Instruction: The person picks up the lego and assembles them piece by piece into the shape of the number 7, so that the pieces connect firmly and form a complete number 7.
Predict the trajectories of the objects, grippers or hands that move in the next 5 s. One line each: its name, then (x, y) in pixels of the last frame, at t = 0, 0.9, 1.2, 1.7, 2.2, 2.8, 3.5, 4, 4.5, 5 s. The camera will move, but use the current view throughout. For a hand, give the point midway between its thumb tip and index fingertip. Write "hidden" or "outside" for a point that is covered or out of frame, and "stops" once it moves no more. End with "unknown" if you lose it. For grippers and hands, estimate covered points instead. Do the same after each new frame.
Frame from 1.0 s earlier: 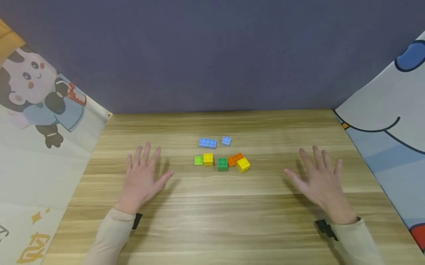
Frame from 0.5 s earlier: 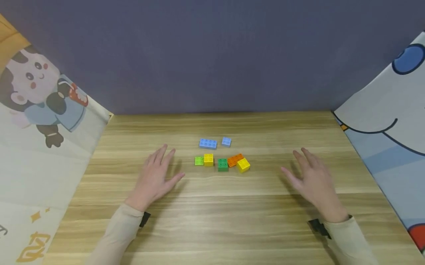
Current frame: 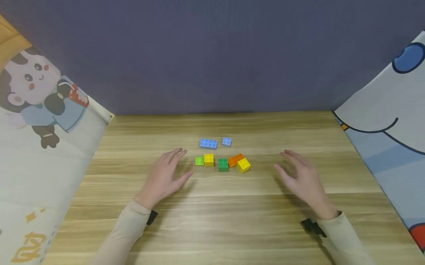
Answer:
yellow square lego brick: (244, 165) (244, 165) (244, 165) (244, 165) (244, 165) (247, 157) stops
left hand: (190, 162) (210, 162) (217, 165) (225, 159) (225, 159) (225, 159) (226, 162) stops
right hand: (282, 162) (262, 165) (254, 166) (252, 159) (249, 160) (246, 160) (246, 159) (249, 160) stops

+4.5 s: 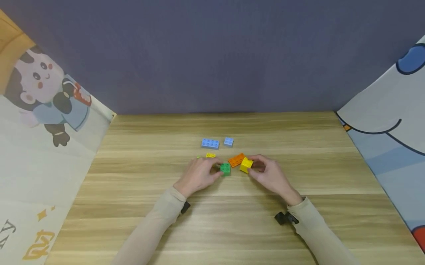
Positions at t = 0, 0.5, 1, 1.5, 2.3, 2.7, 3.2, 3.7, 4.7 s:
yellow square lego brick: (246, 165) (247, 164) (247, 162) (246, 162) (243, 162) (239, 163) (236, 164) (233, 166) (228, 168)
right hand: (250, 166) (252, 165) (252, 163) (252, 162) (249, 162) (245, 163) (242, 165) (238, 166) (231, 168)

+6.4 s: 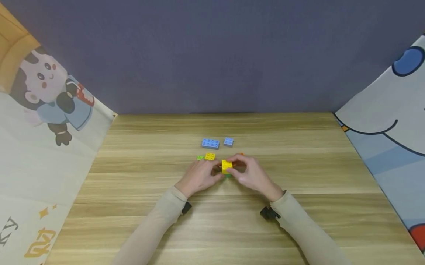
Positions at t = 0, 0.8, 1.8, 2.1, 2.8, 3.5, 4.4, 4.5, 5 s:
left hand: (226, 172) (225, 171) (221, 167) (219, 164) (214, 159) stops

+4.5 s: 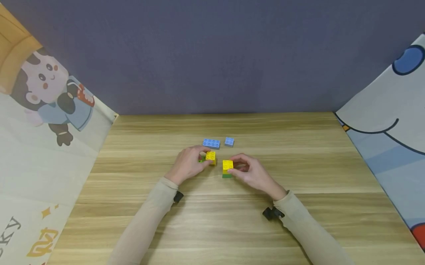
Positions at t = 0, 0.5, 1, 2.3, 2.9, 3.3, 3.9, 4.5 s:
yellow square lego brick: (211, 158) (211, 157) (213, 156) (217, 155) (222, 156) (224, 158) stops
left hand: (213, 157) (214, 157) (215, 156) (220, 156) (224, 158) (226, 159) unknown

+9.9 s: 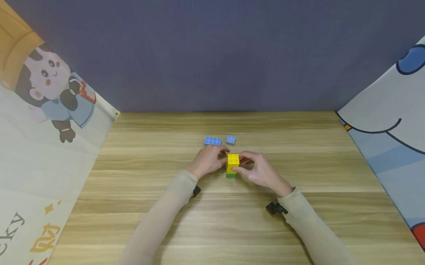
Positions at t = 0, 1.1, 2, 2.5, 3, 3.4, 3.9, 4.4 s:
orange rectangular lego piece: (241, 160) (237, 154) (233, 152) (232, 153) (227, 151) (223, 151) (221, 147) (220, 147)
left hand: (231, 156) (232, 156) (230, 153) (230, 153) (228, 151) (224, 151) (221, 148) (220, 148)

